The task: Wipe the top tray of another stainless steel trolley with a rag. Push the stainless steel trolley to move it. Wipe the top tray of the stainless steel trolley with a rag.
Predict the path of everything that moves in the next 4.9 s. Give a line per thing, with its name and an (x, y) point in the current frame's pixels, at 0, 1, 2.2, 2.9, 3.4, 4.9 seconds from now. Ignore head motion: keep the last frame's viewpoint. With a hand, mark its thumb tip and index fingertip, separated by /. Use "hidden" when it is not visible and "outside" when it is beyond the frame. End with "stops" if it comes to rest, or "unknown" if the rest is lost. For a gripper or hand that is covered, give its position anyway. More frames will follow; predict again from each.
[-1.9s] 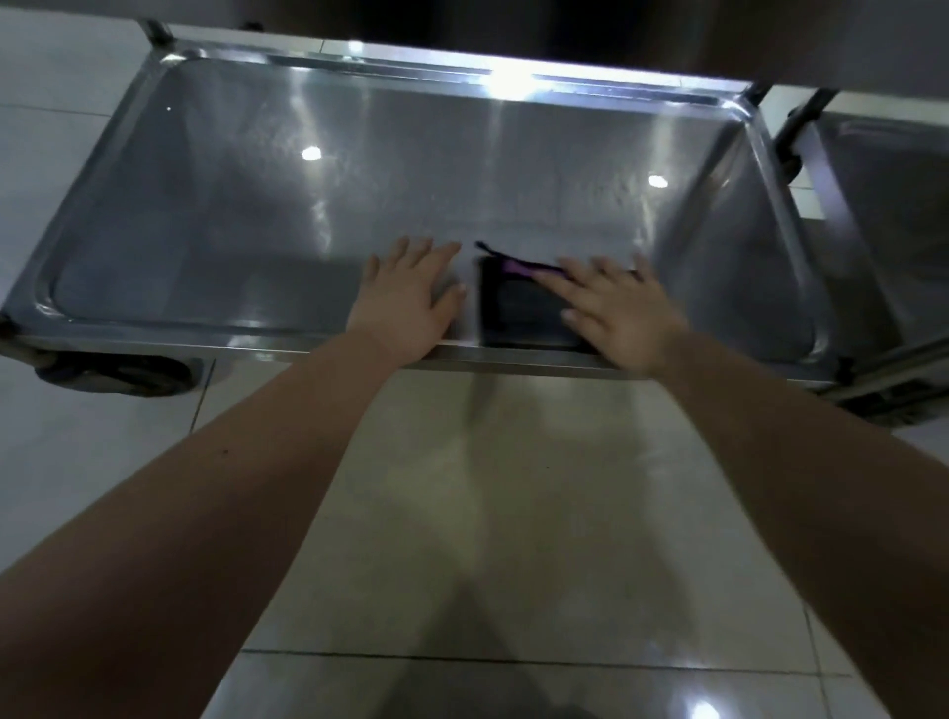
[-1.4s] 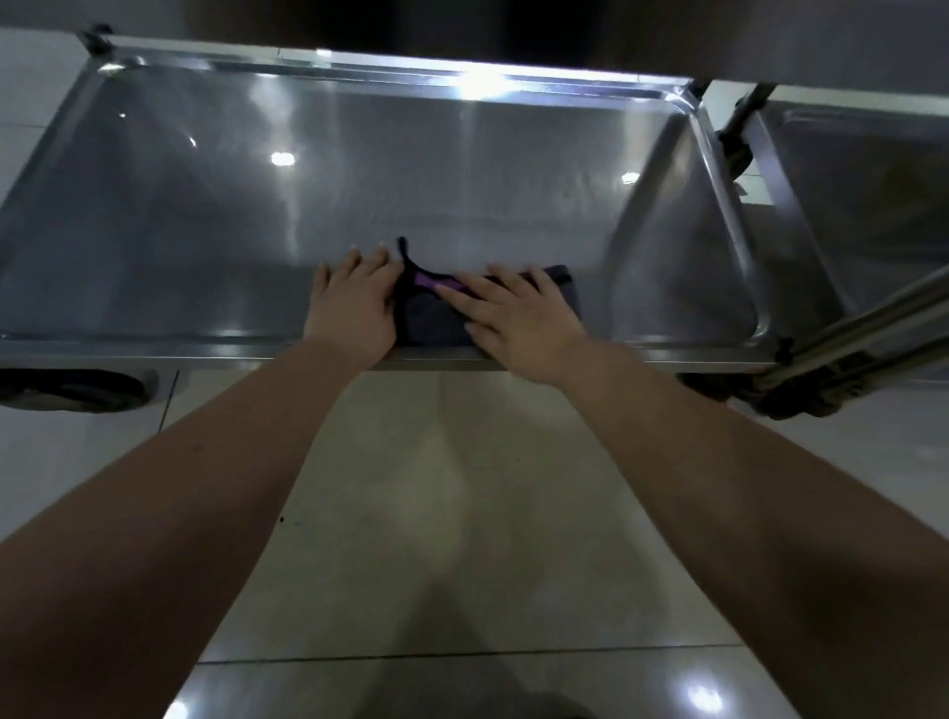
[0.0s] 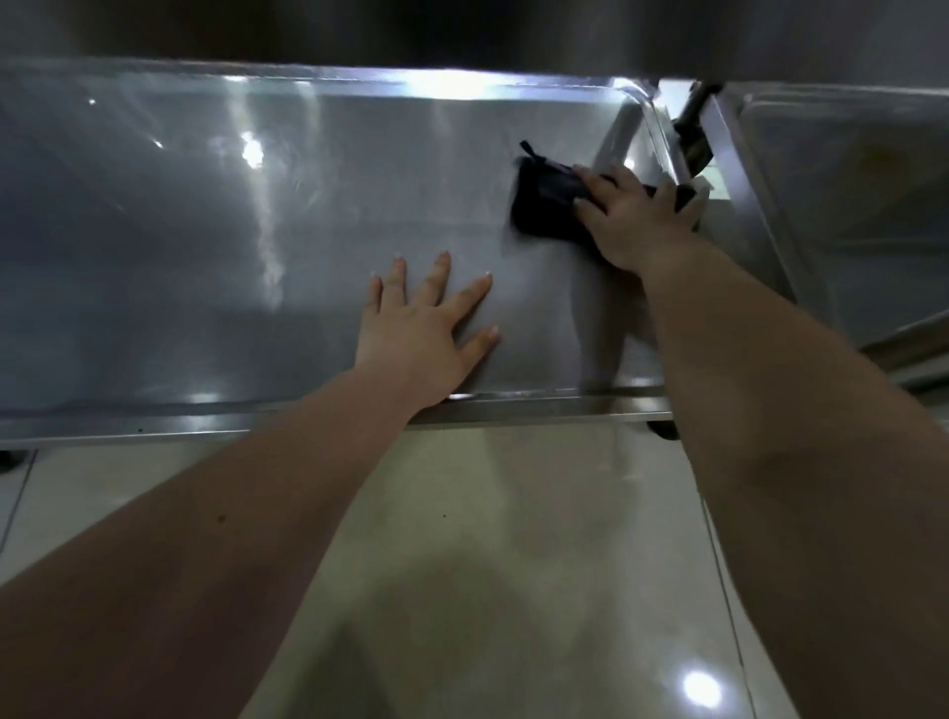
dark gray and purple rag: (596, 208) (413, 366) outside hidden hidden hidden
left hand: (493, 327)/(483, 269) (410, 322)/(414, 300) unknown
right hand: (576, 202)/(581, 172) (437, 349)/(443, 305) outside unknown

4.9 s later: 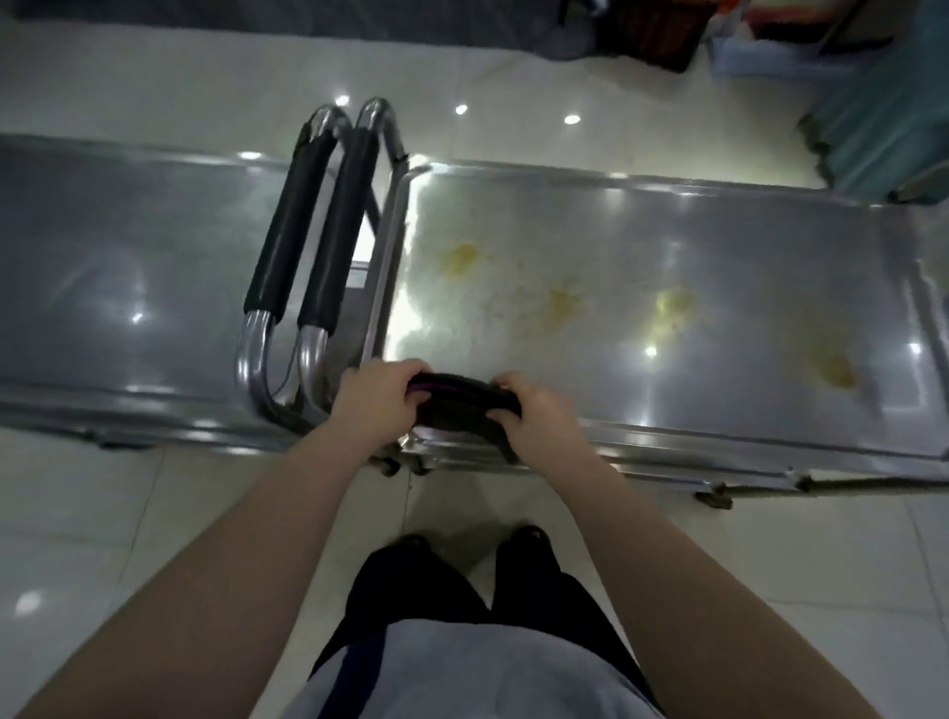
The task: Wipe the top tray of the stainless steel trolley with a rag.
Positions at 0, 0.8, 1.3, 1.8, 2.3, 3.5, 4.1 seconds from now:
dark gray and purple rag: (463, 405) (447, 382) (451, 218) (417, 351) (418, 348) (451, 235) (466, 186)
left hand: (424, 383)/(431, 371) (484, 372)/(460, 338) (496, 211)/(471, 183) (457, 358)/(434, 318) (469, 347)/(435, 309) (495, 231)/(472, 206) (509, 172)/(485, 150)
right hand: (491, 401)/(489, 381) (562, 342)/(593, 317) (551, 337)/(580, 311) (549, 334)/(579, 310) (548, 255)/(553, 230) stops

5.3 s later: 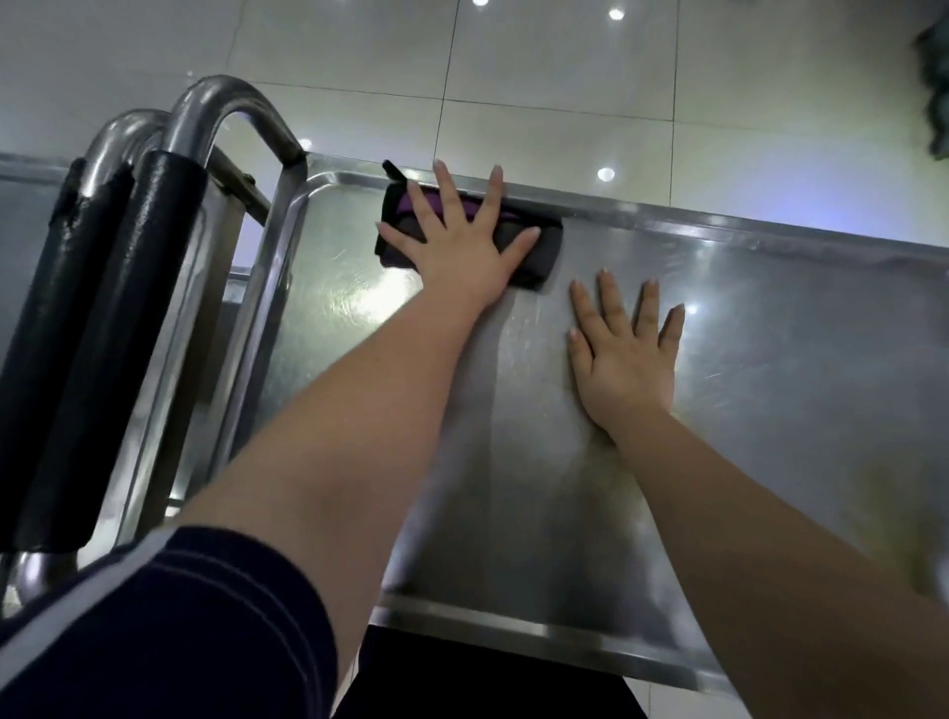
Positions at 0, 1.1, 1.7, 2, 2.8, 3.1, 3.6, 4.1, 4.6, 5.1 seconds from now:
dark gray and purple rag: (469, 237) (467, 336) (336, 558) (299, 529) (335, 514) (407, 399) (416, 381) (446, 296) (459, 245) (525, 242)
left hand: (533, 228)/(489, 174) (524, 358)/(472, 295) (390, 557)/(331, 485) (363, 525)/(310, 452) (391, 533)/(354, 454) (466, 413)/(430, 339) (494, 392)/(495, 326) (532, 269)/(509, 214) (530, 230)/(512, 178) (594, 241)/(585, 193)
right hand: (580, 326)/(588, 279) (575, 327)/(583, 279) (458, 404)/(458, 354) (454, 406)/(459, 352) (456, 404)/(460, 351) (532, 393)/(538, 349) (595, 376)/(605, 333) (627, 342)/(646, 296) (624, 346)/(646, 298) (590, 361)/(610, 304)

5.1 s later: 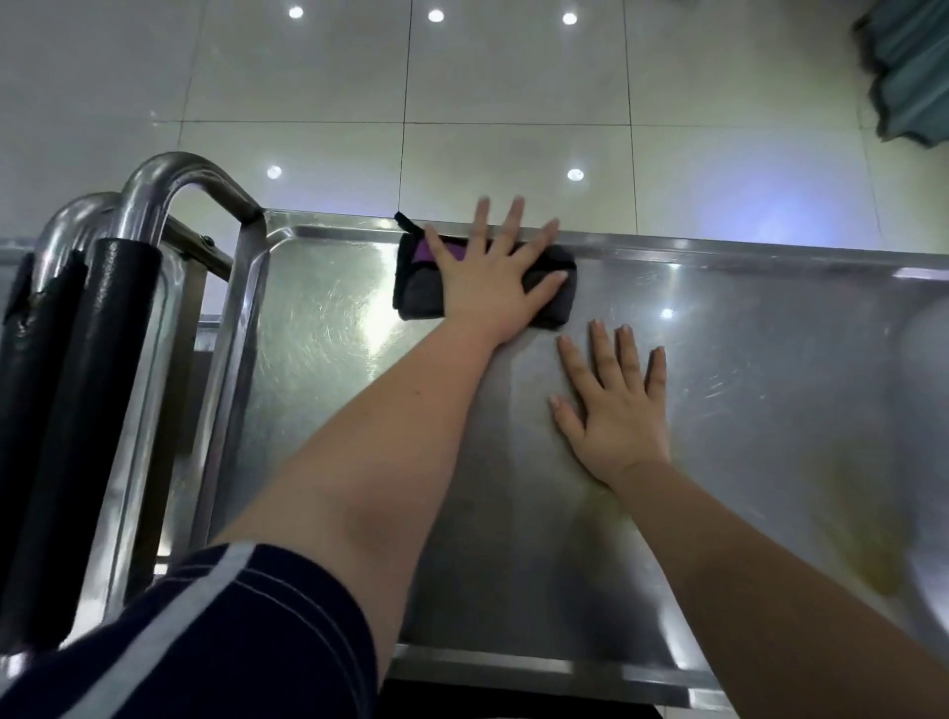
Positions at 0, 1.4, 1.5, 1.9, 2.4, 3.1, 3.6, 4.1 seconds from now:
dark gray and purple rag: (485, 280) (349, 392) (313, 384) (411, 371) (456, 435) (351, 472) (437, 504) (436, 555)
left hand: (549, 275)/(538, 227) (408, 365)/(385, 313) (370, 339)/(339, 297) (474, 363)/(462, 308) (513, 442)/(508, 385) (421, 472)/(416, 411) (499, 519)/(495, 454) (517, 574)/(507, 505)
right hand: (558, 391)/(572, 334) (556, 392)/(571, 332) (556, 391)/(573, 331) (558, 394)/(574, 333) (558, 394)/(573, 333) (556, 395)/(573, 336) (558, 425)/(569, 370) (554, 426)/(566, 371)

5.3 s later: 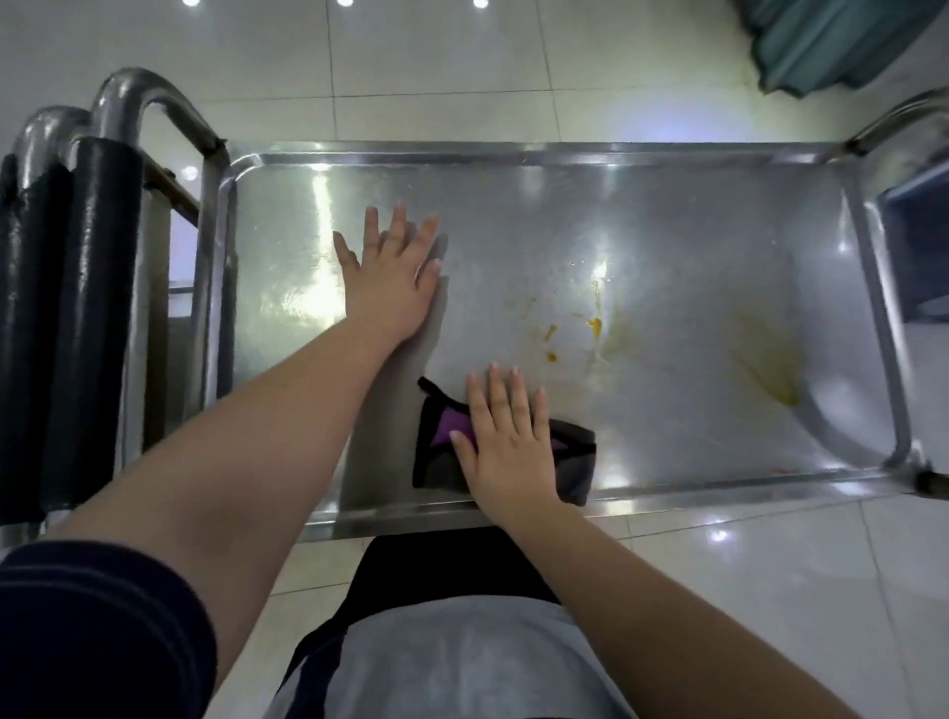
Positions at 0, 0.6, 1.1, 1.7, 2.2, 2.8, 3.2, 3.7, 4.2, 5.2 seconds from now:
dark gray and purple rag: (504, 449) (558, 386) (551, 336) (553, 415) (523, 179) (557, 180) (690, 222) (672, 273) (672, 339) (560, 441)
left hand: (431, 263)/(427, 220) (438, 267)/(435, 229) (436, 269)/(433, 227) (434, 267)/(431, 226) (433, 263)/(430, 222) (434, 264)/(429, 225) (434, 264)/(430, 224) (446, 269)/(438, 228) (451, 270)/(441, 229) (460, 320)/(459, 279)
right hand: (459, 429)/(479, 381) (513, 384)/(504, 340) (505, 313)/(519, 267) (506, 409)/(511, 355) (473, 178)/(486, 132) (509, 177)/(525, 140) (653, 207)/(679, 184) (634, 270)/(657, 237) (627, 343)/(647, 299) (527, 459)/(536, 401)

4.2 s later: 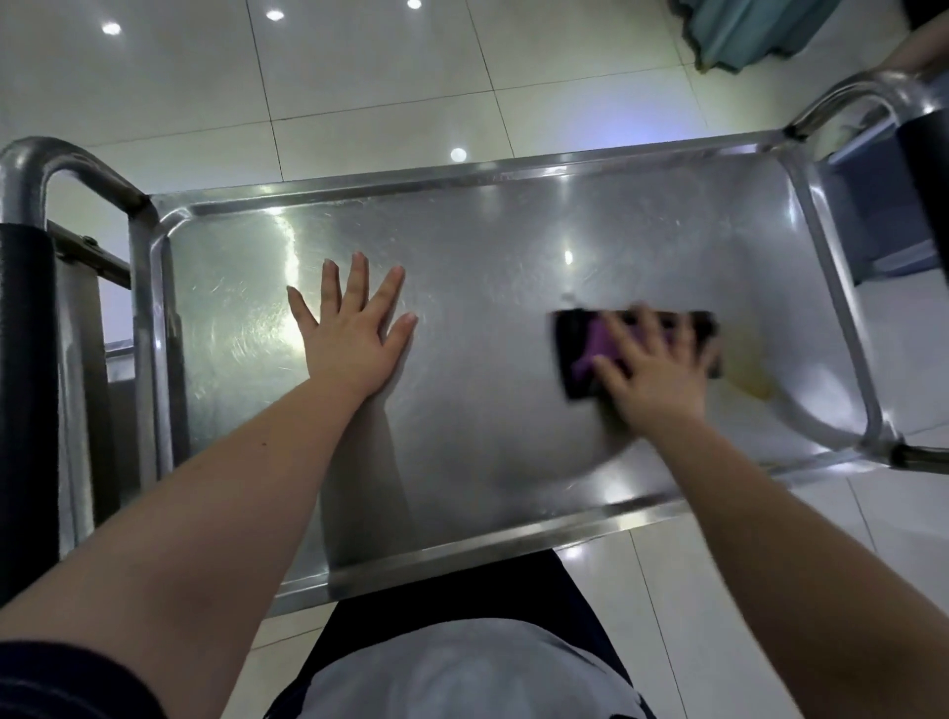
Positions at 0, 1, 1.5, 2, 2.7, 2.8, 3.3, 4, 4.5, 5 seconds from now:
dark gray and purple rag: (638, 350) (539, 471) (481, 503) (456, 510) (625, 486) (669, 472) (782, 425) (691, 405) (816, 344) (701, 328)
stainless steel trolley: (497, 348) (497, 348) (497, 348) (497, 348) (506, 357) (513, 351) (564, 344) stops
left hand: (406, 308)/(391, 266) (421, 359)/(416, 315) (420, 362)/(415, 317) (418, 364)/(414, 319) (554, 371)/(538, 322) (597, 368)/(582, 321) (611, 351)/(593, 307) (613, 349)/(596, 307) (615, 347)/(599, 305) (613, 347)/(590, 299)
right hand: (595, 360)/(609, 311) (508, 493)/(510, 433) (473, 527)/(475, 468) (412, 537)/(416, 477) (597, 472)/(639, 415) (643, 463)/(689, 410) (727, 413)/(749, 366) (660, 421)/(682, 350) (786, 329)/(821, 289) (675, 352)/(660, 314)

